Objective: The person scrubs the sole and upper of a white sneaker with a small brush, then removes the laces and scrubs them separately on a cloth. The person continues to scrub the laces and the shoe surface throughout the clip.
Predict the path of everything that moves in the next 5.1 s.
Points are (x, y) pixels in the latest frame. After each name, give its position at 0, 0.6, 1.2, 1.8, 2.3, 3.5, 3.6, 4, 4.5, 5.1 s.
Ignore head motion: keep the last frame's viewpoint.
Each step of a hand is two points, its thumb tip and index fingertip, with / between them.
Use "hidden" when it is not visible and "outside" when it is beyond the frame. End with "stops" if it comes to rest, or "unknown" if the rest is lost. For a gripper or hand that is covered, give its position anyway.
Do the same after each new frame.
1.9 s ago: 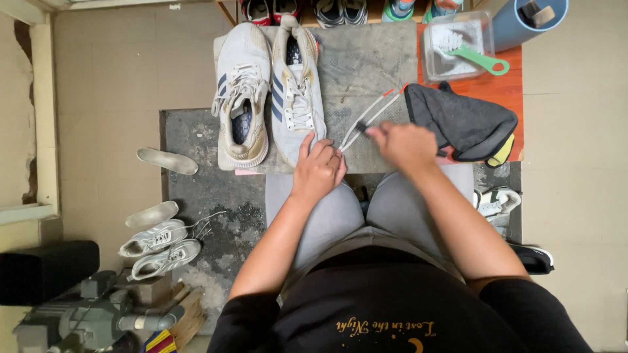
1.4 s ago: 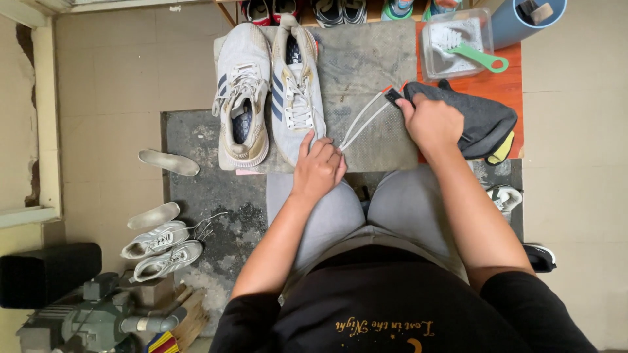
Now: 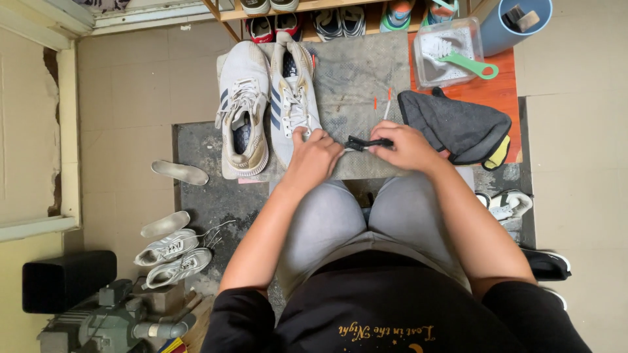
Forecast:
small black brush: (375, 143) (402, 80) (374, 99) (381, 95) (377, 98) (369, 94) (370, 96) (380, 99) (372, 84) (375, 80)
white shoelace with orange tips: (373, 132) (373, 118) (358, 117) (359, 116) (359, 116) (354, 115) (354, 116) (355, 117) (357, 114) (357, 111)
left hand: (342, 151)/(337, 154) (348, 147)/(339, 148) (334, 141)/(326, 145) (333, 151)/(325, 138) (330, 147)/(333, 137) (338, 160)/(330, 137) (337, 159)/(328, 140) (332, 147)/(326, 155) (334, 153)/(325, 156) (335, 152)/(326, 155)
right hand: (372, 152)/(372, 144) (401, 86)/(405, 81) (376, 102)/(372, 93) (384, 99)/(390, 90) (382, 92)/(384, 88) (372, 96)/(371, 70) (372, 99)/(370, 72) (371, 104)/(380, 93) (381, 94)/(376, 82) (382, 92)/(383, 70)

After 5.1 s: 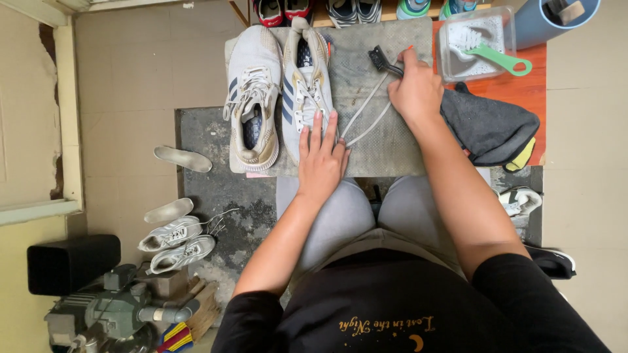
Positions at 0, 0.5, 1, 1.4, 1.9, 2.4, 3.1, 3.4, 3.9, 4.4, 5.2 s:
small black brush: (394, 71) (398, 61) (480, 67) (486, 53) (370, 130) (390, 99) (407, 74) (407, 72) (389, 88) (402, 79) (428, 78)
left hand: (348, 147)/(339, 150) (347, 147)/(344, 140) (353, 151)/(344, 138) (352, 152)/(343, 138) (352, 152)/(344, 137) (353, 151)/(344, 138) (353, 153)/(345, 141) (352, 152)/(344, 140) (353, 153)/(344, 140) (353, 152)/(343, 139) (354, 152)/(338, 143)
right hand: (401, 83)/(403, 59) (409, 74)/(406, 54) (487, 69)/(485, 69) (498, 54)/(504, 53) (373, 131)/(372, 126) (392, 102)/(404, 103) (405, 72)/(415, 75) (403, 71)/(412, 68) (385, 86)/(396, 89) (400, 81)/(411, 81) (431, 82)/(445, 87)

